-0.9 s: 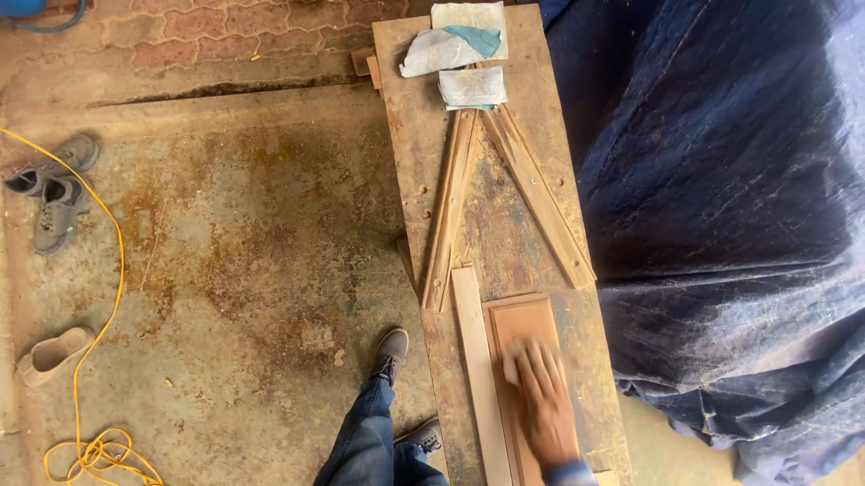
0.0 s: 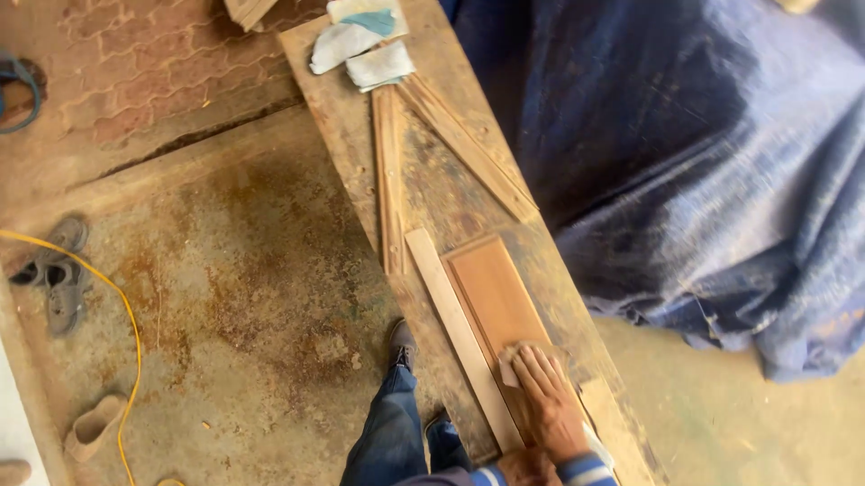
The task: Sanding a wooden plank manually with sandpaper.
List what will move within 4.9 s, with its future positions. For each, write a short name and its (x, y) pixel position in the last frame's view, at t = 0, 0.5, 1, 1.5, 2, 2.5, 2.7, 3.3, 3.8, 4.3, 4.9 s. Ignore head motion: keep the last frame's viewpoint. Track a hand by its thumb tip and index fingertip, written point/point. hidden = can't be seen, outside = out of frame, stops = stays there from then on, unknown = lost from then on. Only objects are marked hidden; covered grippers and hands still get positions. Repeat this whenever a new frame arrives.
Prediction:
brown sandpaper piece: (515, 364) outside (557, 452) (537, 338) (579, 414) outside outside outside outside outside outside
folded white cloth: hidden (495, 311) (495, 285) (496, 282) (492, 278) (464, 244) (502, 340) (570, 479) outside stops
right hand: (521, 389)/(520, 356) outside (534, 466)/(560, 445) (509, 339)/(537, 327) (555, 407)/(591, 407) outside outside outside outside outside outside

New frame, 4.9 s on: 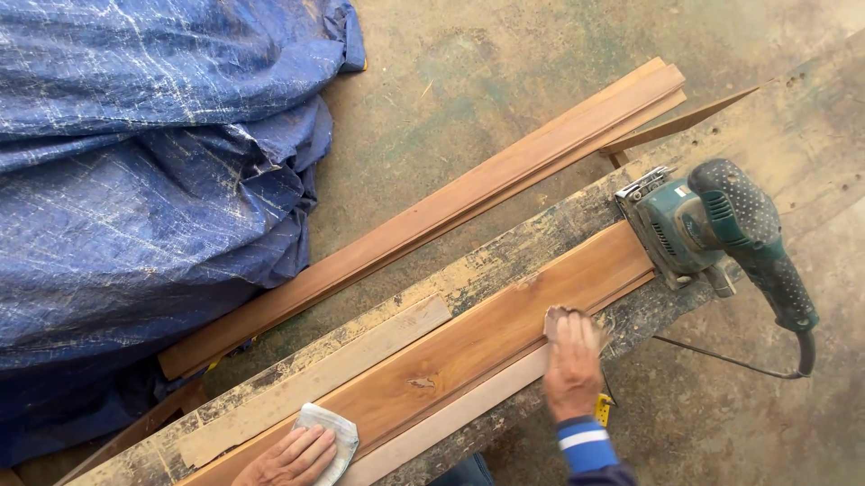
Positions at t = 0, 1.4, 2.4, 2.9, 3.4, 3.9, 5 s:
brown sandpaper piece: (568, 323) (425, 367) (597, 273) (449, 357) (287, 450) outside outside
folded white cloth: (328, 437) (330, 447) (481, 336) (510, 329) outside outside outside
left hand: (316, 466)/(334, 446) (312, 477)/(339, 440) (475, 369)/(486, 331) (500, 357)/(514, 328) outside outside outside
right hand: (552, 342)/(557, 320) (426, 392)/(413, 368) (578, 289)/(592, 267) unknown

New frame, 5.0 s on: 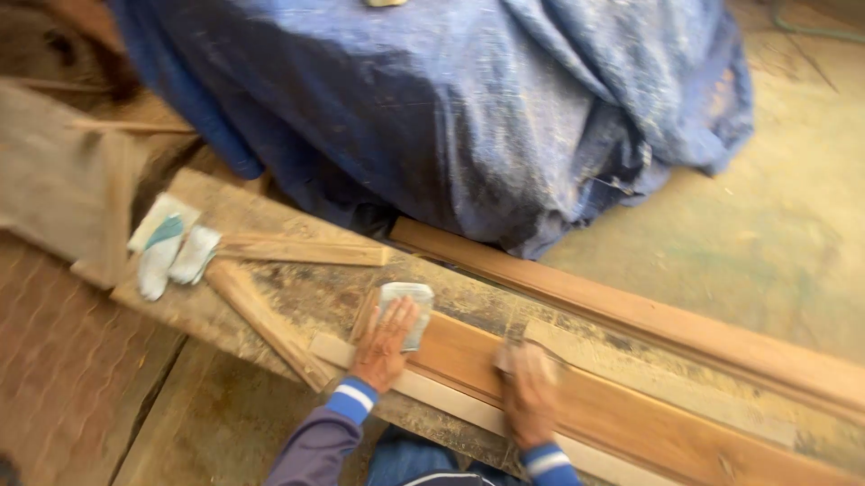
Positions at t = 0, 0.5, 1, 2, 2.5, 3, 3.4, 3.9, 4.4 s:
brown sandpaper piece: (522, 358) (572, 392) outside outside outside outside outside outside outside
folded white cloth: (406, 311) (427, 320) (672, 421) (709, 397) (677, 405) (659, 405) (652, 403) stops
wide knotted wooden plank: (635, 427) (635, 427) (638, 419) (551, 374) (547, 380) (505, 374) stops
left hand: (400, 341)/(413, 302) (435, 333)/(446, 321) (646, 448)/(690, 425) (695, 439)/(715, 413) (649, 429)/(689, 411) (634, 427)/(676, 412) (631, 427)/(670, 409) stops
right hand: (510, 376)/(516, 348) (565, 412)/(576, 388) outside unknown

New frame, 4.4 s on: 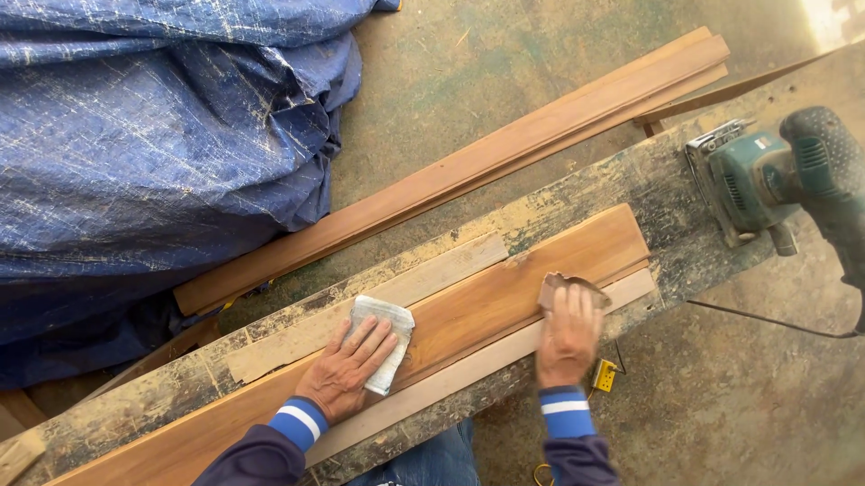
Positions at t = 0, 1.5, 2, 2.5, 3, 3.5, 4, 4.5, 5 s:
brown sandpaper piece: (570, 292) (540, 294) (592, 268) (578, 277) (639, 246) (603, 268) (635, 248) (628, 211) (569, 238)
folded white cloth: (381, 340) (300, 374) (303, 352) (453, 334) (455, 328) stops
left hand: (382, 375)/(395, 335) (292, 410)/(310, 370) (321, 359)/(336, 352) (431, 357)/(459, 335) stops
right hand: (548, 311)/(555, 292) (523, 315)/(529, 296) (581, 277)/(583, 268) (567, 290)/(572, 273) (612, 262)/(622, 244) (593, 271)/(611, 254) (608, 256)/(617, 245) (603, 221)/(604, 214) (552, 246)/(558, 230)

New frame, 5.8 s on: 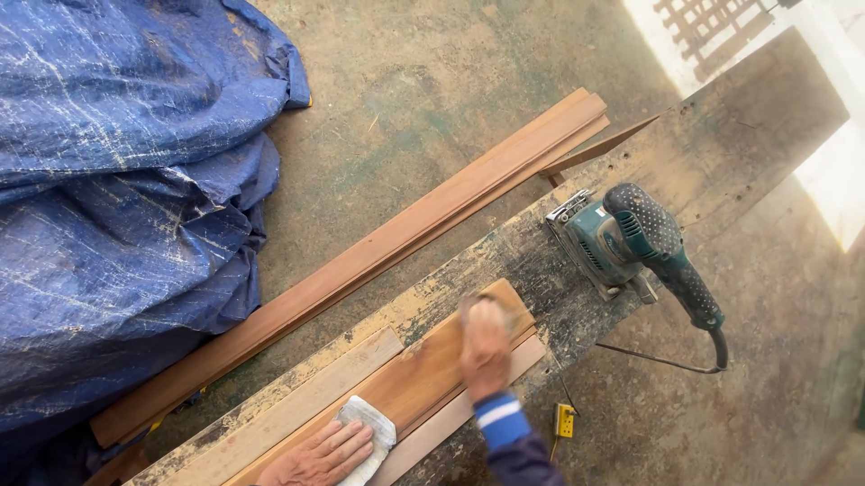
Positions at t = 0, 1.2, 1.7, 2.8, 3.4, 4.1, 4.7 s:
brown sandpaper piece: (484, 309) (527, 303) (528, 307) outside outside (341, 457) (439, 344)
folded white cloth: (365, 435) (362, 438) (362, 441) outside outside outside (255, 474)
left hand: (345, 469)/(369, 443) (342, 473)/(368, 443) (341, 476)/(370, 440) outside outside outside outside/(278, 479)
right hand: (470, 321)/(473, 306) (508, 315)/(509, 318) (520, 322)/(526, 310) outside/(321, 482) outside outside/(332, 459) (432, 363)/(428, 349)

